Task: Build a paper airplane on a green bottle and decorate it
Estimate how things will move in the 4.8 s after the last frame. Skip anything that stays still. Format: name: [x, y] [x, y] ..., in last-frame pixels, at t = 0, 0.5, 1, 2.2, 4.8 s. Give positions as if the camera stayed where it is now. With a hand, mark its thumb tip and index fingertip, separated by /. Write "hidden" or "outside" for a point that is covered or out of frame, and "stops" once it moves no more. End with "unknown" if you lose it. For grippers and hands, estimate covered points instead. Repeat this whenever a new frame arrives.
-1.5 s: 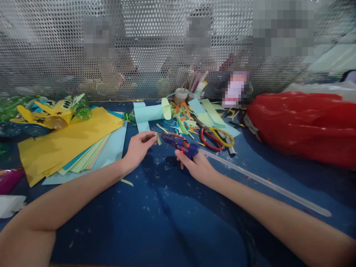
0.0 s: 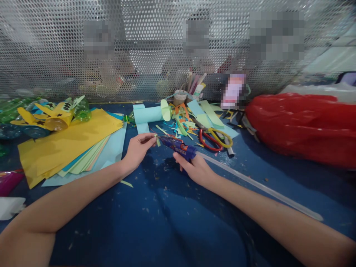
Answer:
right hand: [172, 152]/[178, 163] [173, 152]/[178, 163] [172, 153]/[172, 158] [174, 153]/[174, 158] unknown

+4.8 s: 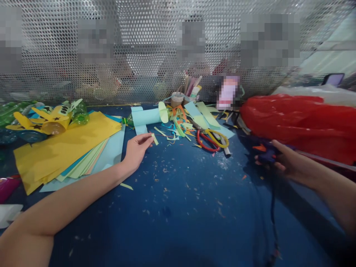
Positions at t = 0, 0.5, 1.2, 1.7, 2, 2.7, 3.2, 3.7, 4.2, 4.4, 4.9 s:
tiny light green paper strip: [155, 139] [156, 139] [165, 146] [165, 148] [166, 147] [170, 150] [175, 141] hidden hidden hidden hidden
left hand: [154, 137]/[154, 135] [156, 137]/[155, 135] [165, 145]/[163, 143] [166, 148]/[164, 146] [166, 148]/[163, 146] [168, 151]/[166, 150] [162, 144]/[159, 142] [162, 145]/[162, 145] [162, 145]/[162, 146] [162, 145]/[162, 146] [164, 147]/[163, 141]

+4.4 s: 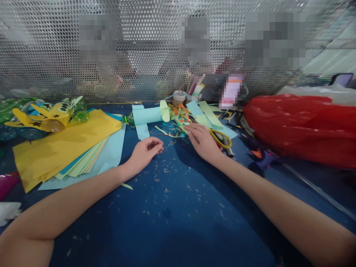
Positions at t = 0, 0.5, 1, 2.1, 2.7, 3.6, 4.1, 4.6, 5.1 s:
blue hot glue gun: [265, 158] [265, 158] [265, 158] [265, 158] [265, 158] [265, 158] [277, 146] [293, 128] [184, 144]
green bottle airplane with blue paper wings: [147, 115] [147, 115] [147, 115] [150, 116] [160, 144] [150, 126] [154, 128] [159, 130] [163, 132]
short light green paper rectangle: [182, 128] [182, 129] [172, 144] [169, 148] [157, 140] [182, 157] stops
left hand: [163, 145]/[162, 146] [165, 146]/[164, 140] [165, 145]/[164, 146] [144, 125]/[134, 107] [153, 156]/[147, 134] [143, 132]/[140, 127] unknown
right hand: [187, 132]/[182, 129] [189, 128]/[194, 125] [186, 130]/[182, 137] [176, 144]/[176, 143] [168, 133]/[169, 136] [204, 149]/[207, 150] unknown

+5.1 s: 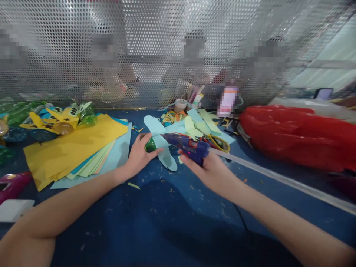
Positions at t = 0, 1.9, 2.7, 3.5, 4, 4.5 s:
blue hot glue gun: [190, 146] [190, 149] [197, 147] [197, 149] [256, 146] hidden
right hand: [181, 154]/[179, 156] [181, 156]/[190, 167] [186, 154]/[202, 170] [186, 157]/[198, 171] [248, 142]/[239, 155] unknown

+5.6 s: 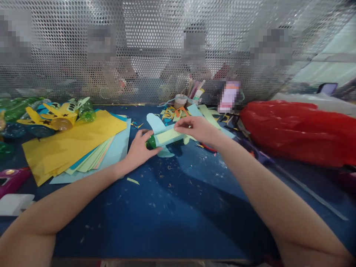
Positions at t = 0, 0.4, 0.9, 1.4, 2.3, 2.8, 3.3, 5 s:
short light green paper rectangle: [167, 136] [165, 136] [166, 137] [165, 137] [164, 137] [162, 137] [158, 137] hidden
left hand: [159, 147]/[155, 133] [154, 143]/[155, 133] [157, 139]/[155, 134] [156, 139]/[155, 135] [154, 138]/[154, 134] [154, 143]/[153, 134] [156, 142]/[155, 134] unknown
right hand: [174, 129]/[175, 130] [171, 131]/[173, 132] [171, 132]/[172, 133] [171, 132]/[171, 132] [173, 132]/[169, 132] [167, 135]/[165, 132] [162, 141]/[156, 138] [225, 111]/[224, 110]

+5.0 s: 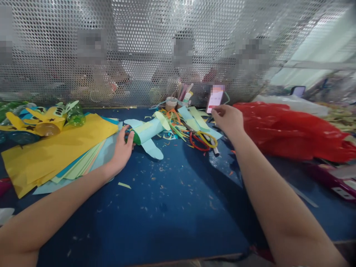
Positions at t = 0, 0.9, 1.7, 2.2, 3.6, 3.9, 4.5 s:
green bottle airplane with blue paper wings: hidden [149, 132] [147, 129] [147, 139] [171, 161] stops
short light green paper rectangle: hidden hidden hidden [149, 129] [176, 169] stops
long light green paper piece: [199, 119] [201, 117] [209, 107] [202, 94] hidden [190, 116] [192, 113]
right hand: [213, 112]/[211, 111] [204, 130]/[204, 125] [212, 103]/[215, 98] [202, 102]/[198, 88] [205, 120]/[193, 125] [198, 119]/[188, 114] [196, 116]/[184, 114]

